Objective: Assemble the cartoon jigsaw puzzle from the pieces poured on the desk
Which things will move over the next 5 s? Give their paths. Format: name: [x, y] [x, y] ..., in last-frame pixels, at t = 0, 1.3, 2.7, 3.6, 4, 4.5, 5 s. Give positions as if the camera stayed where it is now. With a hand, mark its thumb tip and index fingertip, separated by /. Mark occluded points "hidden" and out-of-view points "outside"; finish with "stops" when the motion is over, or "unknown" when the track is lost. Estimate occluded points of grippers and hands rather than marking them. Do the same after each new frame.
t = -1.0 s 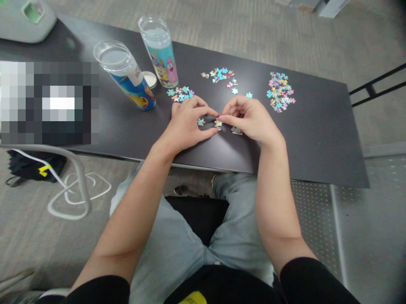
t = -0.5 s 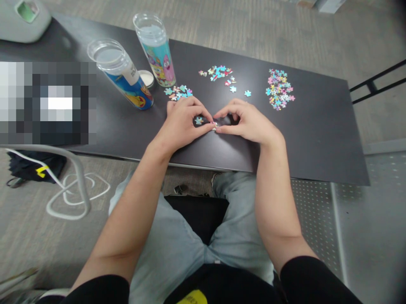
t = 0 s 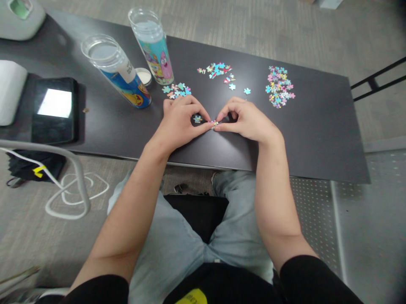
left hand: [211, 124]/[208, 124] [218, 125]/[218, 125] [193, 114]/[196, 113] [194, 115]/[197, 117] [193, 113]/[197, 115] [195, 114]/[197, 115] [201, 119]/[200, 117]
right hand: [213, 130]/[216, 123] [224, 134]/[230, 126] [232, 111]/[238, 111] [240, 71]/[235, 70] [231, 81]/[229, 77] [231, 85]/[229, 80] [231, 86]/[237, 80]

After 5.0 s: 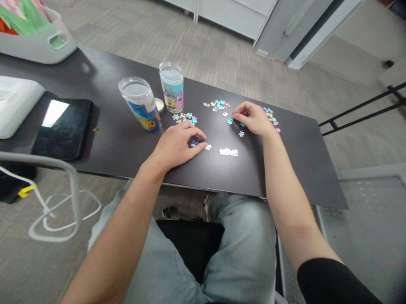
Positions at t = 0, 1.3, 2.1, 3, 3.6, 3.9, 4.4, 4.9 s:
multicolored puzzle edge piece: [233, 117] [214, 150] [214, 148] [212, 147] [212, 148] [211, 147] [209, 143] [209, 143]
cream patterned puzzle piece: hidden [207, 106] [207, 106] [205, 119] [204, 126] [209, 126] [214, 136] [213, 144]
left hand: [206, 144]/[204, 141] [207, 148]/[206, 145] [209, 150]/[207, 147] [212, 149]/[212, 147] [211, 150]/[211, 148] [211, 150]/[211, 147] [207, 145]/[206, 143] [207, 145]/[206, 142]
right hand: [231, 118]/[235, 114] [212, 154]/[215, 144] [210, 152]/[214, 144] [214, 116]/[211, 108] [207, 127]/[202, 125] [212, 127]/[210, 124] [214, 140]/[217, 136] [212, 148]/[214, 141]

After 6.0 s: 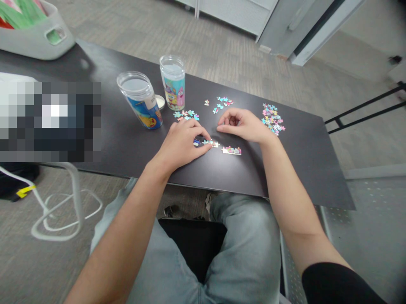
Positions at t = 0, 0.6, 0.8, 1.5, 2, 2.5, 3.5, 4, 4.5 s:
beige and pink puzzle piece: [207, 102] [207, 102] [207, 102] [207, 102] [207, 102] [205, 113] [212, 132] [220, 140] [221, 149]
left hand: [209, 145]/[208, 143] [210, 147]/[208, 146] [210, 149]/[207, 148] [199, 137]/[204, 141] [202, 140]/[204, 142] [203, 140]/[204, 141] [211, 146]/[209, 142] stops
right hand: [214, 132]/[220, 128] [247, 106]/[243, 105] [246, 107]/[243, 107] [232, 112]/[229, 105] [213, 114]/[213, 101] [206, 119]/[201, 111] [213, 135]/[212, 130] [217, 143]/[223, 136] [220, 153]/[220, 144]

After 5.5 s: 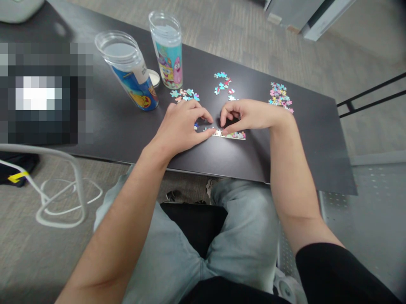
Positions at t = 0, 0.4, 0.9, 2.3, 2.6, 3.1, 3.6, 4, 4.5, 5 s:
magenta puzzle edge piece: hidden hidden hidden [225, 89] [226, 89] [220, 100] [219, 106] [210, 116] [200, 130] [203, 131]
left hand: [211, 130]/[211, 124] [206, 121]/[208, 121] [193, 122]/[196, 119] [195, 122]/[195, 122] [196, 122]/[196, 122] [195, 121]/[196, 121] [195, 121]/[197, 121] [196, 122]/[197, 121] [193, 130]/[197, 122] [201, 128]/[200, 123]
right hand: [219, 139]/[224, 128] [216, 107]/[227, 104] [241, 86]/[237, 85] [228, 92]/[223, 87] [228, 91]/[223, 86] [219, 104]/[219, 97] [215, 114]/[221, 106] [208, 119]/[209, 116] [200, 132]/[200, 130] [203, 136]/[206, 126]

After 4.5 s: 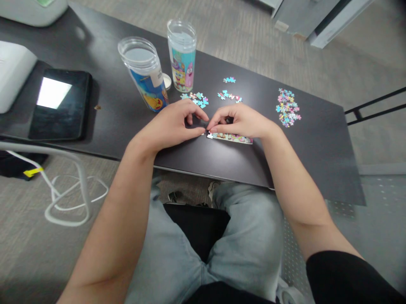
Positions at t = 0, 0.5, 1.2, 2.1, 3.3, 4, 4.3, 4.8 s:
red, white and blue puzzle piece: hidden hidden hidden [237, 98] [233, 100] [234, 101] [225, 111] [219, 118]
left hand: [201, 132]/[205, 124] [209, 131]/[208, 125] [210, 132]/[209, 125] [210, 132]/[208, 125] [208, 126]/[207, 125] [208, 125]/[207, 125] [208, 124]/[207, 125] [205, 120]/[207, 123]
right hand: [208, 135]/[207, 133] [211, 138]/[214, 128] [211, 137]/[214, 128] [239, 97]/[240, 96] [234, 104]/[233, 101] [226, 102]/[229, 98] [219, 109]/[220, 107] [214, 120]/[215, 116]

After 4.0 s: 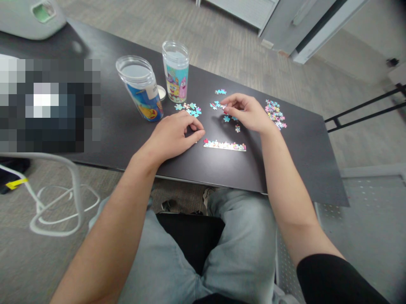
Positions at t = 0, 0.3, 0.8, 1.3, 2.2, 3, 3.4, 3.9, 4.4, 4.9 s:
red, white and blue puzzle piece: [226, 111] [217, 120] [212, 127] [211, 130] [212, 129] [212, 128] [212, 128] [206, 129] [208, 129] [205, 132]
dark blue puzzle corner piece: [195, 139] [195, 139] [195, 139] [195, 139] [195, 140] [202, 143] stops
left hand: [201, 134]/[200, 134] [202, 133]/[201, 133] [198, 129]/[201, 131] [196, 131]/[201, 131] [195, 141]/[194, 134] [201, 145]/[200, 140] [204, 140]/[201, 137] [201, 130]/[199, 133] stops
right hand: [219, 112]/[221, 108] [211, 119]/[213, 117] [207, 129]/[208, 125] [206, 129]/[208, 128] [219, 118]/[223, 114] [208, 133]/[213, 125] [207, 133]/[213, 127] [201, 135]/[208, 129] [203, 135]/[209, 131] [202, 137]/[205, 136]

